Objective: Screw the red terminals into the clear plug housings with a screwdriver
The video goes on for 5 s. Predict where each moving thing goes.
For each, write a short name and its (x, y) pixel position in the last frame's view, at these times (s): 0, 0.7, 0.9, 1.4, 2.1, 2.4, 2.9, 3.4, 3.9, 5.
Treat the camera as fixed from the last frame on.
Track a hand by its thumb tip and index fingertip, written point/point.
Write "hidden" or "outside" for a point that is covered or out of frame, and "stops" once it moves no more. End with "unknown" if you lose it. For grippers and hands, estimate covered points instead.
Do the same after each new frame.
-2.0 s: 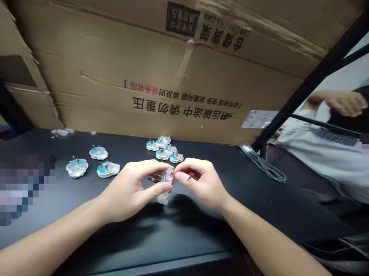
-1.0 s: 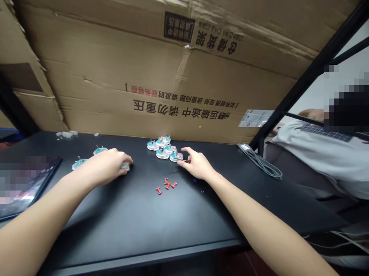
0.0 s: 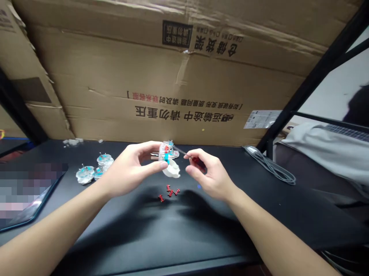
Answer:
red and purple screwdriver: (191, 158) (190, 172) (190, 172) (192, 172) (194, 167) (196, 168) (197, 165) (199, 165) (195, 163) (195, 168)
clear and white plug housing: (168, 161) (164, 178) (164, 180) (159, 180) (161, 171) (161, 178) (160, 174) (161, 175) (157, 171) (161, 174)
small red terminal: (167, 149) (163, 161) (163, 162) (163, 164) (161, 159) (161, 161) (161, 162) (161, 161) (157, 159) (161, 165)
left hand: (173, 165)/(175, 154) (162, 174)/(170, 157) (161, 175)/(170, 158) (163, 166)/(170, 160) (164, 166)/(170, 159) (162, 165)/(170, 163) (163, 167)/(169, 164) (161, 165)/(167, 164) (160, 164)/(165, 157) (160, 171)/(168, 159)
right hand: (185, 167)/(184, 163) (188, 171)/(184, 179) (188, 170)/(185, 180) (186, 171)/(188, 183) (190, 162)/(191, 161) (192, 168)/(195, 164) (195, 163)/(201, 149) (200, 163)/(205, 148) (199, 166)/(206, 152) (194, 161)/(190, 176)

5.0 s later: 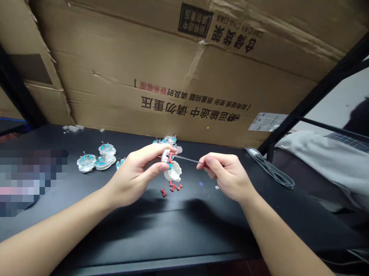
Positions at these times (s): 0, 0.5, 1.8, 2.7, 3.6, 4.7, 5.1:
red and purple screwdriver: (203, 163) (204, 163) (205, 162) (205, 157) (192, 164) (192, 149) (200, 152)
clear and white plug housing: (171, 166) (171, 167) (168, 165) (167, 164) (172, 169) (140, 161) (131, 154)
small red terminal: (171, 157) (170, 158) (169, 158) (168, 155) (178, 169) (183, 192) (183, 192)
left hand: (170, 163)/(178, 151) (169, 163)/(178, 151) (168, 164)/(176, 153) (170, 158)/(175, 151) (174, 173)/(182, 160) (146, 164)/(152, 157) (167, 158)/(172, 155)
right hand: (204, 155)/(197, 171) (203, 154)/(199, 173) (210, 149)/(206, 152) (210, 157)/(215, 148) (179, 165)/(178, 176) (190, 150)/(187, 157) (198, 151)/(195, 157)

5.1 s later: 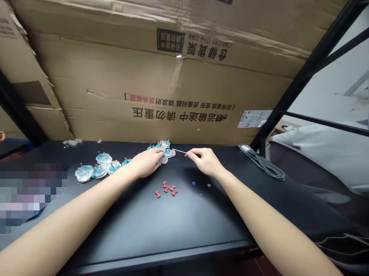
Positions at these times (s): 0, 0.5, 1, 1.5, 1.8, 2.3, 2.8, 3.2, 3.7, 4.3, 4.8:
red and purple screwdriver: (190, 154) (182, 160) (190, 156) (186, 164) (182, 172) (185, 161) (190, 160) (188, 159) (189, 158) (187, 158) (187, 157)
clear and white plug housing: (163, 159) (154, 158) (152, 154) (160, 165) (155, 168) (155, 165) (157, 167) (155, 163) (155, 163) (153, 162) (153, 161)
small red terminal: hidden (158, 158) (152, 148) (159, 158) (160, 168) (156, 157) (159, 160) (156, 156) (156, 156) (154, 154) (152, 152)
left hand: (161, 162)/(165, 159) (159, 162)/(160, 155) (154, 157)/(157, 147) (161, 167)/(164, 152) (155, 174)/(163, 167) (160, 164)/(162, 162) (161, 166)/(163, 166) (159, 164)/(162, 154) (159, 164)/(162, 154) (157, 162)/(160, 152) (156, 161)/(160, 150)
right hand: (187, 153)/(186, 159) (180, 160)/(180, 167) (186, 155)/(188, 165) (182, 162)/(187, 174) (175, 169)/(190, 184) (184, 158)/(188, 154) (193, 155)/(197, 148) (189, 161)/(195, 145) (197, 151)/(198, 143) (190, 156)/(184, 156) (188, 160)/(186, 159)

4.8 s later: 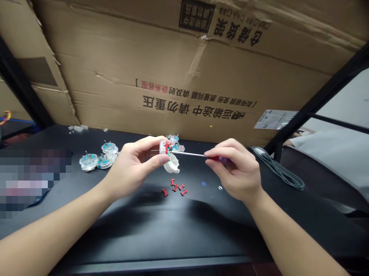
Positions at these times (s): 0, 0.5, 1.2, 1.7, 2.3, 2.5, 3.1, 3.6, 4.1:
clear and white plug housing: (168, 156) (172, 161) (171, 158) (172, 164) (172, 166) (167, 157) (169, 162) stops
small red terminal: (167, 146) (171, 151) (169, 149) (169, 151) (169, 149) (171, 154) (171, 153) (172, 154) (169, 152)
left hand: (172, 157)/(175, 145) (174, 162)/(178, 147) (172, 160)/(177, 146) (173, 158)/(178, 147) (169, 155)/(178, 146) (172, 166)/(178, 155) (173, 162)/(178, 153) (174, 160)/(181, 153) (172, 158)/(179, 151)
right hand: (207, 159)/(205, 158) (206, 159)/(204, 156) (206, 158)/(203, 158) (206, 158)/(202, 159) (206, 159)/(202, 159) (202, 158)/(198, 165) (210, 151)/(206, 146) (213, 154)/(220, 140) (207, 161)/(217, 146)

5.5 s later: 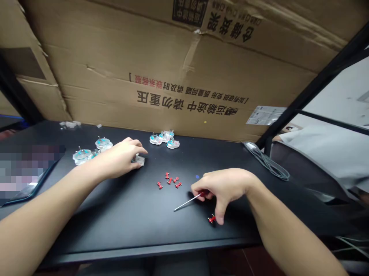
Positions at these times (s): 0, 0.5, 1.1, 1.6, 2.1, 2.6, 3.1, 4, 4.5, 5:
red and purple screwdriver: (197, 196) (190, 161) (191, 155) (195, 147) (200, 148) (199, 156) (192, 159) (205, 152) (205, 151) (206, 146)
clear and white plug housing: (173, 143) (173, 143) (167, 149) (161, 143) (166, 142) (175, 154) (165, 154) (170, 156) (170, 152) (169, 152)
small red terminal: (212, 219) (182, 185) stops
left hand: (142, 164)/(147, 157) (159, 148)/(166, 140) (174, 152)/(174, 145) (165, 150)/(166, 143) (169, 148)/(170, 136) (175, 153)/(177, 147) (170, 159)/(172, 157) (172, 150)/(175, 147) stops
right hand: (218, 227)/(209, 201) (187, 169)/(197, 170) (189, 156)/(192, 164) (193, 146)/(196, 158) (198, 147)/(200, 159) (195, 155)/(198, 167) (188, 156)/(200, 174) (201, 157)/(209, 145) (211, 141)/(213, 132) (208, 148)/(221, 134)

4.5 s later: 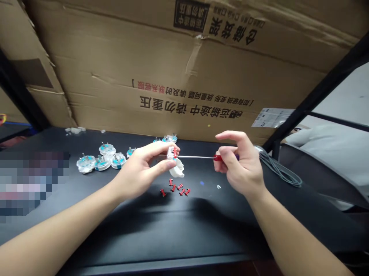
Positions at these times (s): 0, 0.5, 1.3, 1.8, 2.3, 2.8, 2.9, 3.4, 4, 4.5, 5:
red and purple screwdriver: (211, 158) (212, 154) (205, 155) (205, 155) (204, 154) (204, 155) (204, 155) (204, 161) (203, 165) (205, 158) (212, 157)
clear and white plug housing: (175, 162) (173, 162) (171, 158) (175, 161) (175, 161) (176, 169) (177, 170) (172, 163) (173, 166) (169, 158) (175, 167)
left hand: (178, 161)/(178, 152) (177, 159)/(179, 151) (173, 155)/(177, 149) (177, 161)/(179, 153) (176, 159)/(180, 153) (171, 155)/(181, 154) (170, 154)/(181, 154) (177, 171)/(182, 164) (178, 173)/(183, 168) (173, 166)/(177, 156) (176, 163)/(180, 158)
right hand: (217, 148)/(219, 139) (214, 156)/(228, 141) (209, 157)/(213, 145) (207, 157)/(202, 158) (206, 157)/(200, 158) (205, 157)/(199, 158) (205, 157)/(198, 158) (201, 157)/(206, 169) (198, 160)/(207, 175) (208, 152)/(205, 148) (212, 157)/(218, 147)

